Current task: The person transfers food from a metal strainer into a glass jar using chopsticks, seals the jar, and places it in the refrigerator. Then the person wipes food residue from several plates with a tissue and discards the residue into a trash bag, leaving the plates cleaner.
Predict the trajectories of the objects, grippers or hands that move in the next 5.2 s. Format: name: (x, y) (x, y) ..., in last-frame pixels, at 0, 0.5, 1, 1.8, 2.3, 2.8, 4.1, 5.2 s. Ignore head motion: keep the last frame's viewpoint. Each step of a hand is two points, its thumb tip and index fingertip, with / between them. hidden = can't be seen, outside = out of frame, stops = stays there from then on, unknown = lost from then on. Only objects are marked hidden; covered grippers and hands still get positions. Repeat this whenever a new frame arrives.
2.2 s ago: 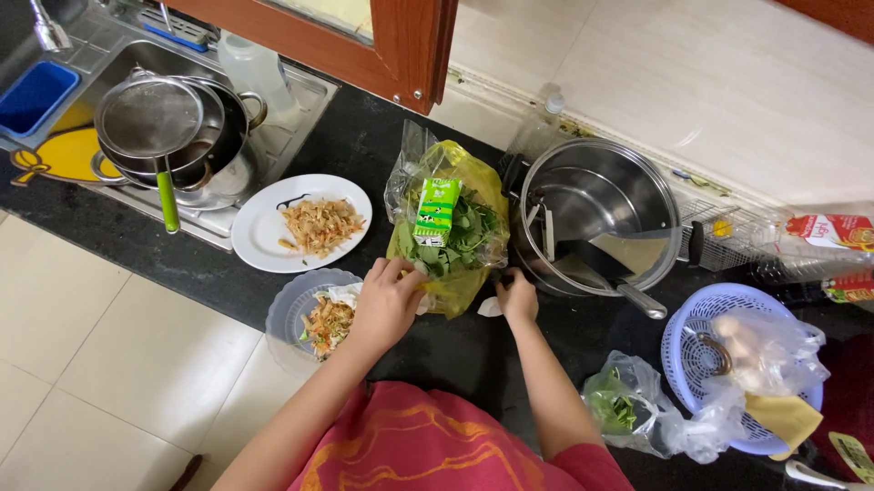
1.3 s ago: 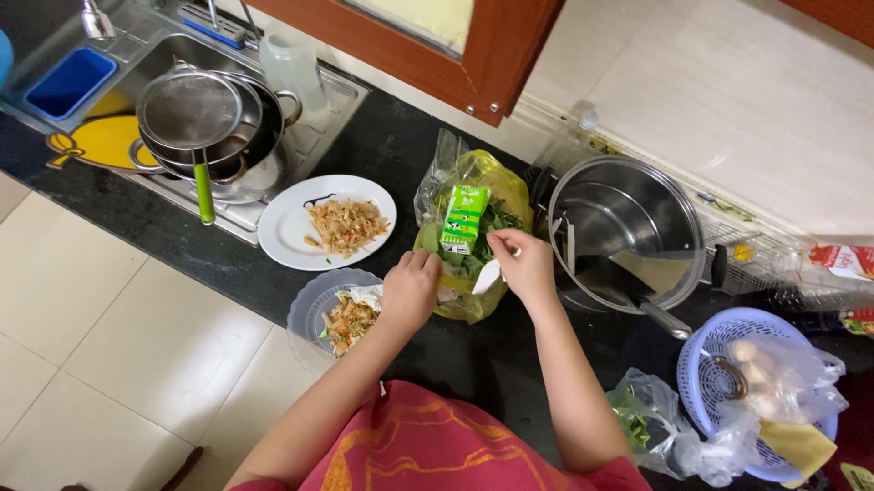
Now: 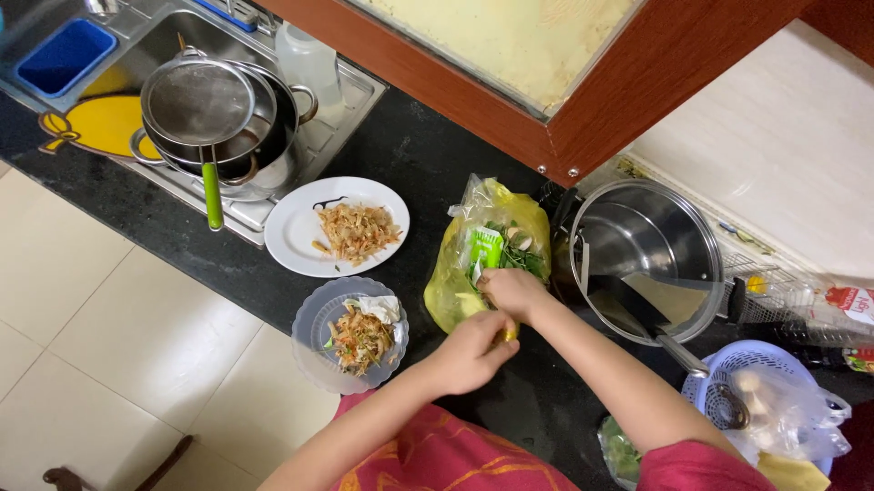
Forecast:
yellow plastic trash bag: (489, 256) (490, 322) (490, 322) (503, 337) (504, 342) (502, 340) (514, 342) (514, 342)
translucent scalloped plastic bowl: (350, 334) (350, 334) (350, 334) (350, 334) (350, 334) (350, 334) (344, 335) (454, 342)
white wiping tissue: (490, 308) (500, 338) (511, 370) (511, 370) (511, 370) (511, 370) (490, 374) (482, 430)
green drink carton: (485, 252) (481, 329) (474, 331) (482, 318) (483, 324) (481, 319) (481, 332) hidden
crumpled soiled napkin: (381, 308) (381, 308) (381, 308) (381, 308) (381, 308) (381, 308) (378, 313) (498, 320)
left hand: (520, 344)/(510, 337) (546, 453)/(560, 430) (514, 456)/(539, 435) (476, 269)/(473, 267) (508, 273)/(506, 279) (494, 275)/(500, 271) (288, 366)/(290, 371) (407, 368)/(407, 372)
right hand: (486, 298)/(490, 300) (519, 366)/(484, 354) (502, 388)/(488, 351) (458, 357)/(452, 331) (451, 339)/(470, 324) (454, 360)/(446, 337) (531, 376)/(509, 359) (477, 393)/(465, 376)

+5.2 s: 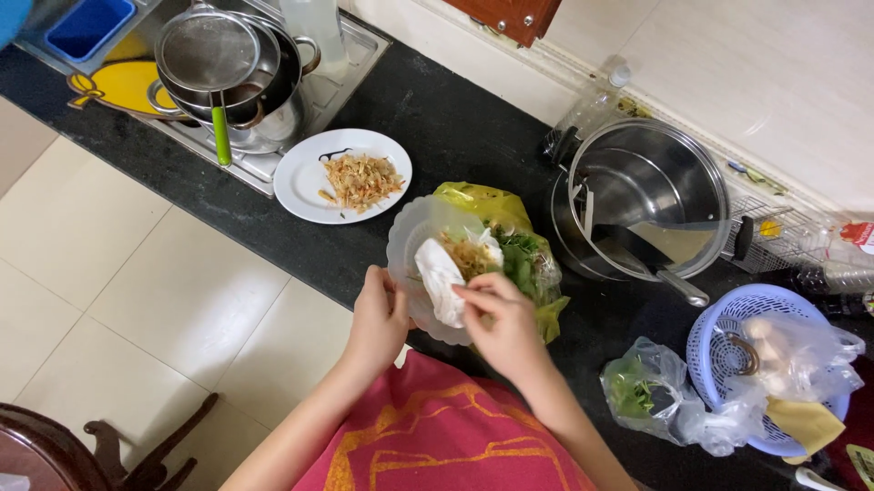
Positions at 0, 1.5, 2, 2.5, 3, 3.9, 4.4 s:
translucent scalloped plastic bowl: (445, 269) (432, 252) (437, 258) (426, 254) (435, 247) (433, 231) (435, 244)
white wiping tissue: (441, 280) (476, 257) (453, 224) (482, 239) (438, 219) (454, 241) (467, 243)
crumpled soiled napkin: (488, 245) (507, 225) stops
left hand: (397, 287)/(397, 291) (402, 270)/(397, 277) (413, 288)/(410, 297) (401, 281)/(391, 294) (415, 279)/(406, 292) (407, 270)/(397, 283) (407, 284)/(400, 297)
right hand: (463, 307)/(452, 289) (487, 282)/(478, 276) (457, 251)/(455, 244) (487, 265)/(487, 246) (431, 255)/(431, 232) (441, 281)/(443, 263) (470, 276)/(472, 263)

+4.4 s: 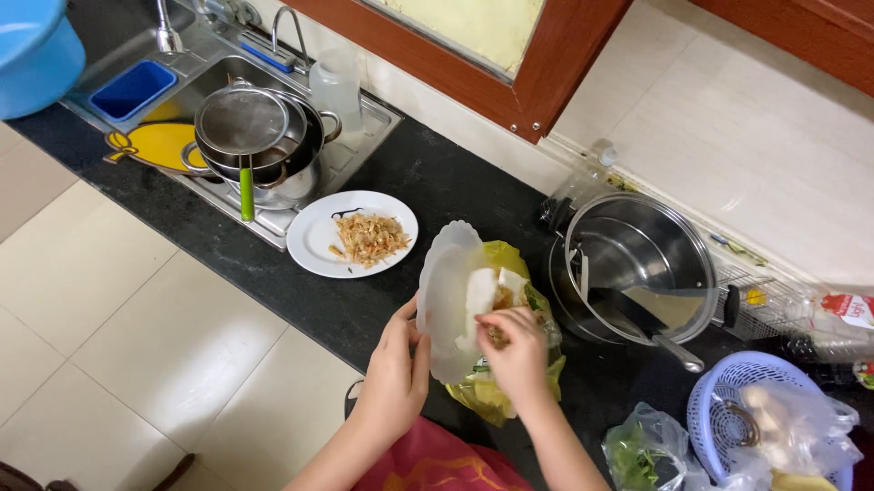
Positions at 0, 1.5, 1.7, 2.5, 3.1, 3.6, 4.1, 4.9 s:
translucent scalloped plastic bowl: (452, 300) (229, 270) (93, 210) (181, 130) stops
white oval plate: (352, 233) (352, 233) (352, 233) (352, 233) (351, 228) (352, 230) (366, 257) (437, 279)
white wiping tissue: (479, 300) (502, 309) (477, 283) (477, 283) (477, 283) (514, 311) (523, 322) (412, 294)
pile of shredded food scraps: (370, 237) (370, 237) (370, 237) (370, 237) (369, 234) (375, 232) (397, 265) (461, 273)
left hand: (423, 338)/(417, 351) (199, 315)/(207, 332) (97, 272)/(103, 280) (165, 180)/(175, 181) (308, 265)/(311, 276) (313, 256)/(314, 252) (291, 283)/(300, 278) (381, 308)/(393, 302)
right hand: (478, 332)/(480, 320) (530, 320)/(529, 310) unknown

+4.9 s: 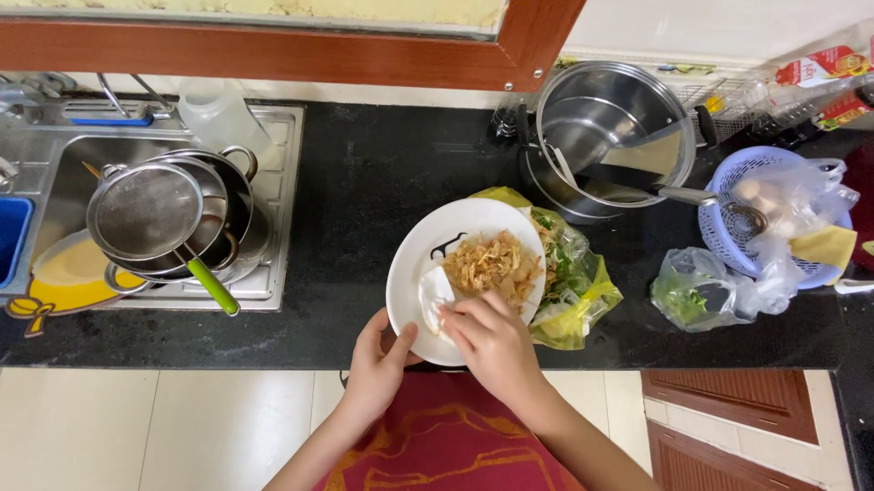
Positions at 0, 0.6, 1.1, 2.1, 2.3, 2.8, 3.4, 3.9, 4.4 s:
white oval plate: (466, 281) (441, 283) (439, 291) (429, 300) (448, 292) (446, 298) (398, 299) (398, 287) (402, 268)
white wiping tissue: (436, 297) (485, 289) (527, 282) (506, 256) (446, 267) (481, 252) (499, 260) (480, 253) (495, 239)
pile of shredded food scraps: (492, 267) (505, 247) (510, 252) (523, 249) stops
left hand: (413, 326)/(418, 311) (396, 332)/(398, 314) (393, 337)/(397, 317) (395, 338)/(373, 306) (431, 328)/(415, 284) (425, 338)/(411, 286) (371, 348)/(351, 291) (372, 343)/(348, 285) (365, 324)/(345, 269)
right hand: (447, 323)/(444, 312) (498, 291)/(496, 283) (542, 296)/(541, 289) (507, 271)/(511, 264) (448, 288)/(450, 262) (480, 267)/(474, 256) (504, 261)/(504, 251) (486, 269)/(483, 262) (494, 253)/(493, 240)

